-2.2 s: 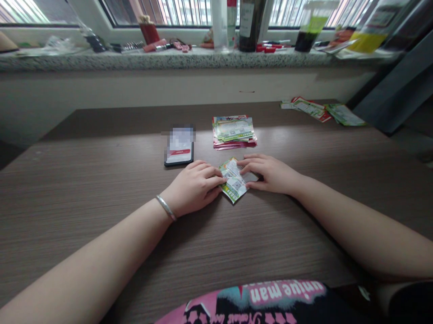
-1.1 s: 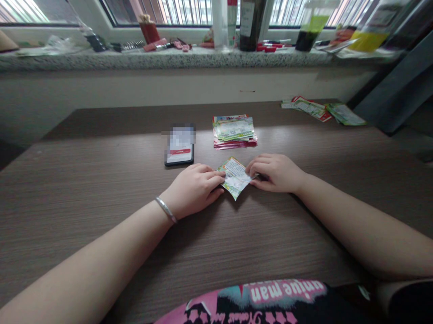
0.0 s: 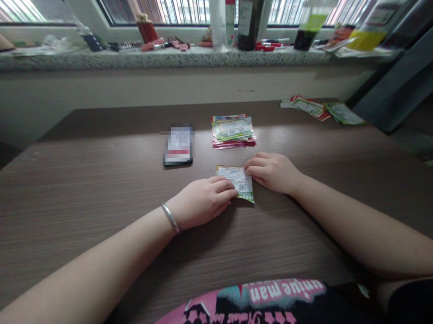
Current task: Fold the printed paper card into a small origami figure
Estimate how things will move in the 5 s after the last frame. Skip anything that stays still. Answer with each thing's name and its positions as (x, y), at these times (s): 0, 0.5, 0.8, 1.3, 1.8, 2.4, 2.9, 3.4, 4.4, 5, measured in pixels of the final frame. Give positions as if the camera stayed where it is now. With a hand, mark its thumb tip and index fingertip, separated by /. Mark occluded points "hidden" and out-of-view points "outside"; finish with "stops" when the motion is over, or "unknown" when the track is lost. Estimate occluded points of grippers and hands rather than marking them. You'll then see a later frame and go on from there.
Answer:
folded printed paper card: (236, 183) (231, 180) (231, 180) (231, 179) (232, 179) (233, 179) (232, 178) (232, 178) (229, 176) (229, 175)
left hand: (230, 201)/(237, 196) (228, 194)/(233, 193) (227, 193)/(231, 192) (229, 200)/(239, 194) (229, 200)/(239, 196) (229, 200)/(238, 195) (229, 200)/(240, 195) (230, 199)/(239, 195) (232, 192)/(223, 194) (227, 189)/(226, 190)
right hand: (251, 174)/(249, 176) (247, 181)/(243, 178) (244, 185)/(241, 184) (243, 186)/(241, 184) (244, 181)/(245, 179) (246, 183)/(249, 178) (245, 180)/(246, 178) (244, 178)/(246, 177) (243, 178)/(245, 179) (241, 172)/(242, 171)

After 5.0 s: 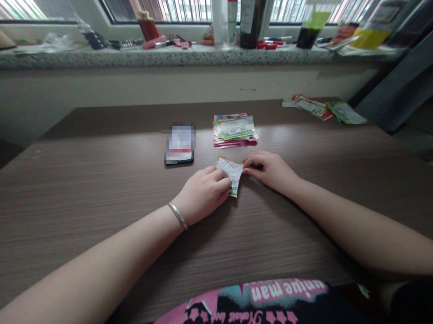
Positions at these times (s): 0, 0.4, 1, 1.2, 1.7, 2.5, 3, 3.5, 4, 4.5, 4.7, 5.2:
folded printed paper card: (230, 175) (230, 175) (231, 178) (231, 182) (234, 185) (234, 186) (234, 184) (235, 182) (229, 178) stops
left hand: (228, 188)/(227, 189) (233, 188)/(234, 187) (231, 189)/(232, 157) (230, 188)/(235, 161) (233, 194)/(238, 172) (242, 207)/(237, 163) (241, 201)/(237, 164) (236, 192)/(239, 161) (226, 186)/(231, 160) (230, 195)/(230, 181) (233, 197)/(229, 184) (231, 200)/(237, 188)
right hand: (242, 171)/(243, 171) (241, 169)/(243, 169) (242, 175)/(244, 176) (242, 175)/(245, 174) (240, 175)/(242, 172) (242, 172)/(245, 172) (242, 177)/(243, 173) (243, 174)/(242, 172) (241, 173)/(245, 162) (244, 175)/(237, 163) (243, 178)/(239, 178) (243, 181)/(240, 184)

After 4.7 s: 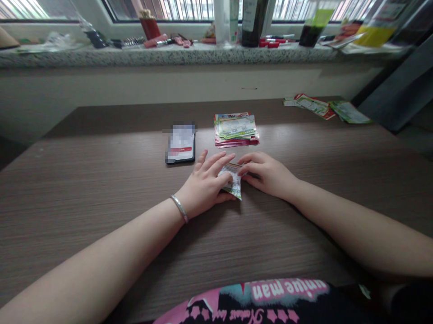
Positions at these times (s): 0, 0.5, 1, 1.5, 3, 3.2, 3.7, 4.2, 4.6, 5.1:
left hand: (234, 196)/(230, 183) (232, 199)/(239, 187) (231, 199)/(239, 189) (228, 201)/(240, 190) (236, 196)/(233, 176) (235, 198)/(240, 163) (236, 197)/(235, 154) (239, 196)/(237, 165) (239, 192)/(231, 165) (242, 191)/(230, 173)
right hand: (245, 177)/(240, 177) (244, 180)/(241, 183) (241, 181)/(240, 181) (244, 178)/(242, 179) (242, 171)/(250, 166) (241, 174)/(249, 166) (240, 178)/(246, 171) (241, 175)/(248, 168) (242, 178)/(247, 173) (237, 182)/(235, 177)

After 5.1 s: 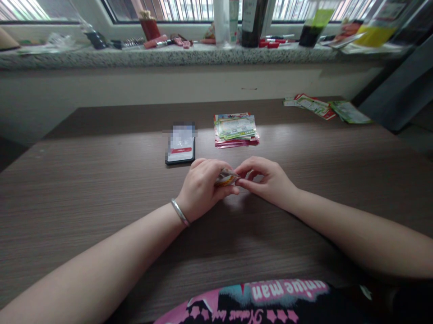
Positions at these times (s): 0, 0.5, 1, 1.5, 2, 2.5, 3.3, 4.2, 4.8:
folded printed paper card: (227, 177) (231, 177) (229, 175) (223, 176) (224, 175) (228, 164) (234, 160) stops
left hand: (242, 192)/(230, 174) (234, 179)/(243, 164) (232, 176)/(243, 166) (234, 178)/(230, 171) (236, 177)/(227, 165) (246, 164)/(229, 157) (238, 164)/(237, 158) (237, 164)/(231, 160) (237, 165)/(232, 163)
right hand: (237, 183)/(235, 178) (235, 182)/(239, 183) (234, 182)/(235, 179) (236, 180)/(237, 180) (229, 184)/(231, 181) (227, 178)/(230, 171) (236, 166)/(239, 158) (242, 159)/(243, 160) (238, 164)/(238, 162)

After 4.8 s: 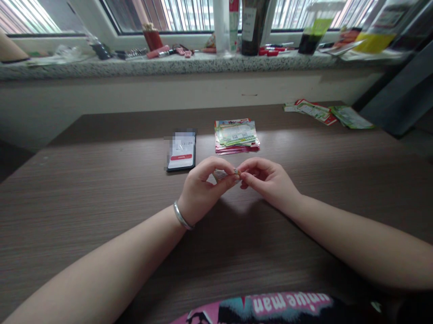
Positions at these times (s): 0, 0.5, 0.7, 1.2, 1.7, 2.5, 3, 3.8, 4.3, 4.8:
folded printed paper card: (231, 174) (233, 173) (236, 173) (234, 173) (235, 170) (239, 166) stops

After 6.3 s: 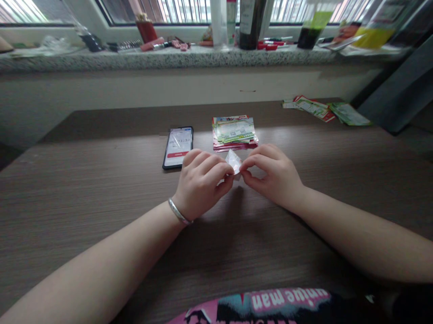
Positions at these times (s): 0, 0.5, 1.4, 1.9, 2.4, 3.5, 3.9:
left hand: (233, 174)/(230, 176) (229, 167)/(226, 168) (230, 180)/(228, 180) (230, 185)/(237, 180) (227, 181)/(227, 178) (230, 191)/(235, 191) (228, 193)/(239, 195)
right hand: (244, 170)/(243, 172) (248, 164)/(247, 166) (245, 169)/(237, 160) (244, 176)/(243, 175) (244, 180)/(243, 181) (241, 182)/(238, 180) (242, 183)/(239, 181)

